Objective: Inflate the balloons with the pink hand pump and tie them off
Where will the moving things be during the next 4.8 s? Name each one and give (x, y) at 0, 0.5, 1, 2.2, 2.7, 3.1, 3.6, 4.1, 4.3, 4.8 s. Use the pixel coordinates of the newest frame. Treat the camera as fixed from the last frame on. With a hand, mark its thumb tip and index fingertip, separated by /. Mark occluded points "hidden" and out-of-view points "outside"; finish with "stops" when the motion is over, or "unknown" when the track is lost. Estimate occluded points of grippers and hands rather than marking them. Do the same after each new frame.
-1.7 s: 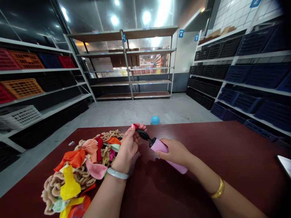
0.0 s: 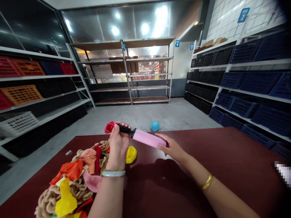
pink hand pump: (143, 137) (154, 140) (145, 141) (151, 141) (152, 139) (157, 140) (158, 139) (164, 140) (165, 139) (159, 140)
red Hello Kitty balloon: (110, 127) (85, 130) (108, 117) (104, 125) (110, 123) (101, 123) (107, 124) (89, 126) (97, 124) (102, 121)
left hand: (117, 122)/(120, 123) (107, 125)/(110, 126) (125, 125)/(126, 126) (119, 127)/(121, 127) (125, 126)/(126, 127) (118, 126)/(119, 126) (126, 126)/(126, 127) (114, 125)/(116, 126) (117, 126)/(118, 127) (122, 126)/(123, 127)
right hand: (158, 146)/(155, 135) (168, 143)/(163, 139) (158, 148)/(153, 140) (165, 145)/(159, 139) (166, 141)/(160, 137) (171, 142)/(163, 137) (172, 139)/(165, 136) (177, 140)/(170, 136) (177, 139)/(170, 136) (173, 141)/(165, 137)

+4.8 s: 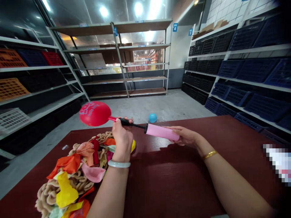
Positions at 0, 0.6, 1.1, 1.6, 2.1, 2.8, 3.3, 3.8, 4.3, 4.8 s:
pink hand pump: (157, 131) (153, 132) (165, 132) (154, 130) (168, 129) (166, 129) (156, 127) (169, 129) (154, 130) (164, 129)
red Hello Kitty balloon: (95, 113) (110, 118) (85, 124) (110, 120) (94, 124) (81, 121) (109, 118) (92, 124) (110, 119) (94, 121)
left hand: (118, 118)/(119, 119) (128, 119)/(129, 121) (111, 119)/(112, 119) (131, 120)/(131, 121) (118, 118)/(118, 120) (113, 118)/(113, 119) (131, 119)/(131, 119) (114, 118)/(114, 117) (129, 119)/(129, 120) (118, 117)/(118, 117)
right hand: (171, 131)/(163, 127) (166, 133)/(158, 128) (177, 130)/(170, 128) (169, 129)/(161, 126) (180, 125)/(171, 124) (180, 126)/(171, 125) (170, 125)/(161, 123) (181, 125)/(172, 124) (170, 128)/(160, 125) (177, 125)/(169, 124)

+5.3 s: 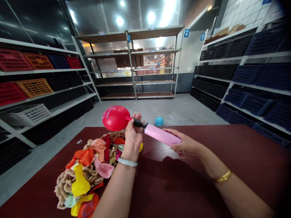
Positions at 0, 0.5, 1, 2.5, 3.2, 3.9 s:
pink hand pump: (157, 134) (151, 135) (156, 134) (166, 134) (164, 132) (160, 134)
red Hello Kitty balloon: (116, 118) (112, 122) (109, 113) (102, 118) (113, 120) (106, 111)
left hand: (134, 119)/(135, 116) (131, 119)/(131, 121) (131, 116)/(134, 114) (126, 118)/(127, 119) (138, 119)/(139, 120) (128, 117)/(131, 118)
right hand: (170, 146)/(163, 130) (162, 138)/(159, 132) (166, 134)/(161, 140) (180, 134)/(171, 132) (179, 134)/(170, 132) (172, 141)/(165, 131)

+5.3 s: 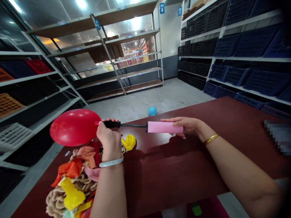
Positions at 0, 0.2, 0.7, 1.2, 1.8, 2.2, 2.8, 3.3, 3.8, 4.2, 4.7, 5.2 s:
pink hand pump: (159, 127) (162, 125) (146, 130) (155, 128) (160, 127) (146, 130) (159, 127) (139, 134) (153, 132) (146, 131) (160, 131) (148, 132)
red Hello Kitty balloon: (75, 127) (79, 128) (88, 124) (68, 131) (60, 134) (71, 116) (48, 141) (68, 106) (41, 145) (93, 94) (51, 142) (98, 109)
left hand: (106, 120)/(105, 121) (106, 119)/(108, 120) (115, 118)/(116, 120) (109, 118)/(112, 121) (103, 119)/(105, 122) (112, 116)/(114, 118) (101, 120)/(101, 121) (113, 116)/(114, 118) (96, 118)/(98, 121) (118, 116)/(120, 118) (100, 119)/(103, 122) (115, 118)/(119, 120)
right hand: (173, 126)/(161, 120) (174, 123)/(163, 119) (159, 132)/(150, 122) (167, 128)/(158, 122) (173, 125)/(163, 120) (160, 133)/(151, 123) (172, 125)/(162, 120) (153, 139)/(145, 133) (166, 133)/(163, 136) (158, 133)/(156, 137) (172, 129)/(170, 134) (163, 133)/(160, 138)

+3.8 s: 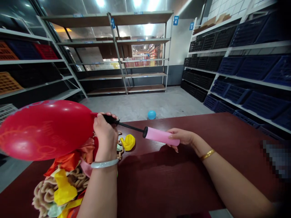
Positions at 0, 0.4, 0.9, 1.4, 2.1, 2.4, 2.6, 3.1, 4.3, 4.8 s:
pink hand pump: (157, 135) (149, 133) (163, 136) (151, 134) (154, 133) (159, 135) (166, 134) (154, 133) (161, 136) (161, 135)
red Hello Kitty balloon: (46, 130) (106, 89) (55, 129) (107, 103) (101, 100) (95, 99) (34, 135) (108, 97) (92, 104) (62, 118)
left hand: (103, 112)/(104, 115) (125, 114)/(126, 116) (107, 114)/(109, 117) (122, 115)/(125, 118) (125, 114)/(128, 117) (116, 115)/(119, 117) (106, 113)/(108, 116) (127, 115)/(130, 118) (116, 114)/(119, 117) (119, 115)/(122, 117)
right hand: (169, 138)/(165, 141) (162, 137)/(158, 141) (175, 135)/(171, 140) (166, 137)/(162, 142) (166, 135)/(162, 139) (172, 135)/(168, 142) (178, 133)/(173, 140) (167, 135)/(162, 140) (174, 136)/(168, 143) (173, 136)/(168, 141)

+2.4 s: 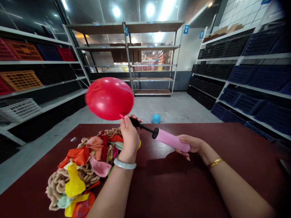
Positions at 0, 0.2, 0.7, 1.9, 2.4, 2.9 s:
pink hand pump: (167, 139) (174, 138) (162, 136) (168, 140) (169, 139) (164, 141)
red Hello Kitty balloon: (110, 99) (58, 127) (121, 98) (107, 104) (81, 115) (126, 107)
left hand: (127, 115)/(129, 117) (118, 113)/(119, 116) (137, 117)/(139, 119) (127, 115)/(128, 118) (129, 115)/(131, 118) (140, 118)/(142, 120)
right hand: (179, 140)/(174, 147) (185, 139)/(180, 145) (174, 140)/(169, 144) (181, 142)/(174, 148) (180, 142)/(174, 145) (167, 147)/(160, 139)

